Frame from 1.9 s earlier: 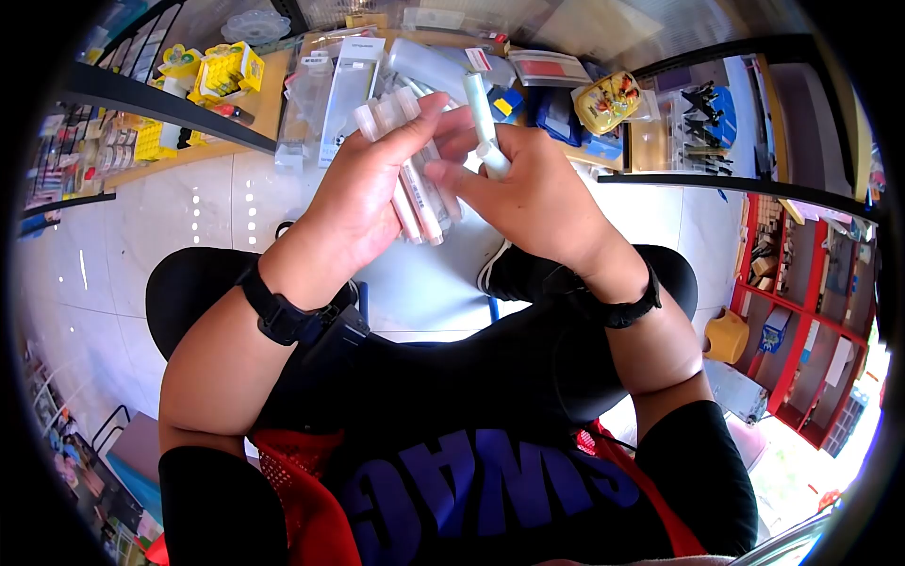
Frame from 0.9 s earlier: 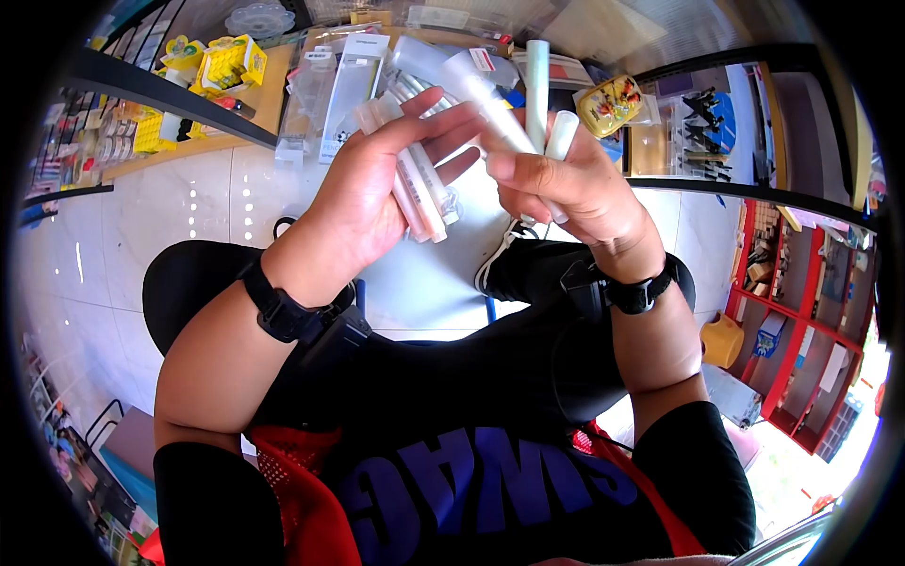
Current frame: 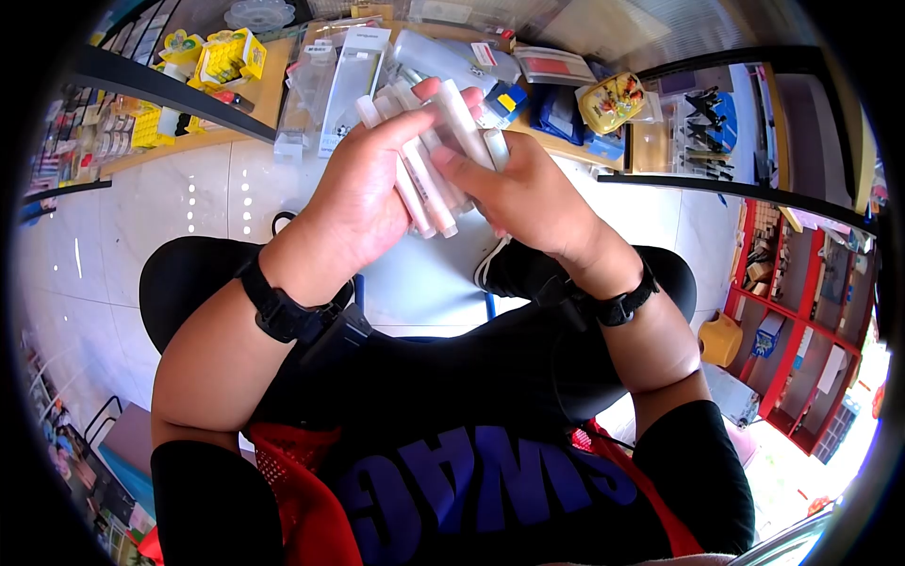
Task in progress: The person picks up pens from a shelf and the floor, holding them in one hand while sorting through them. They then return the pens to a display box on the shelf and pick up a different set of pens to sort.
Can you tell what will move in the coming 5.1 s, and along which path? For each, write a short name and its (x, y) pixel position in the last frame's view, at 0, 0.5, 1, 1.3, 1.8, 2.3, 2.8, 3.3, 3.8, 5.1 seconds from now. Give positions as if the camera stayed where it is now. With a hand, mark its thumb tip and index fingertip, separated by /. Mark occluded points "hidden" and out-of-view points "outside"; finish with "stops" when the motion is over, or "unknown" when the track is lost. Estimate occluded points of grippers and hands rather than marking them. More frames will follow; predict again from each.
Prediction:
bunch of pastel pens: (421, 161) (423, 159) (438, 151) (450, 145) (428, 137) (425, 130) (367, 97) (456, 186) (440, 68) hidden
left hand: (431, 100)/(448, 81) (421, 88)/(465, 76) (409, 69)/(474, 71) (402, 63)/(483, 80) (453, 96)/(473, 86) (460, 88)/(456, 91) (401, 39)/(391, 46) (492, 96)/(501, 128) (506, 29)/outside unknown
right hand: (446, 156)/(448, 169) (445, 159)/(465, 182) (449, 162)/(455, 173) (449, 167)/(457, 179) (429, 185)/(433, 162) (429, 185)/(432, 171) (511, 86)/(456, 110) (496, 106)/(476, 73) (546, 51)/(454, 65) unknown

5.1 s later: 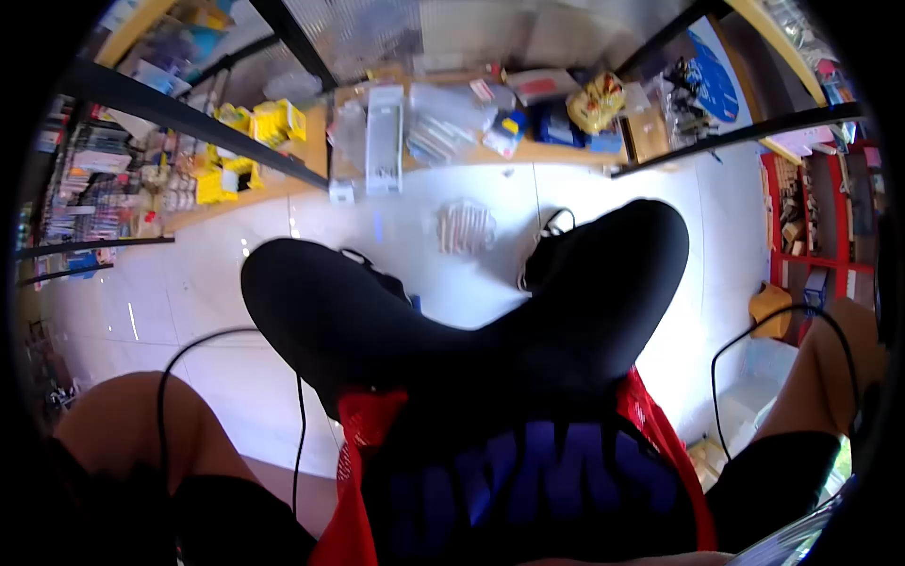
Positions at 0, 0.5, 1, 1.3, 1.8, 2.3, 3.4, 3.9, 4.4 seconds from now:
bunch of pastel pens: hidden hidden hidden hidden outside (183, 3) (164, 1) (146, 14) (121, 24)

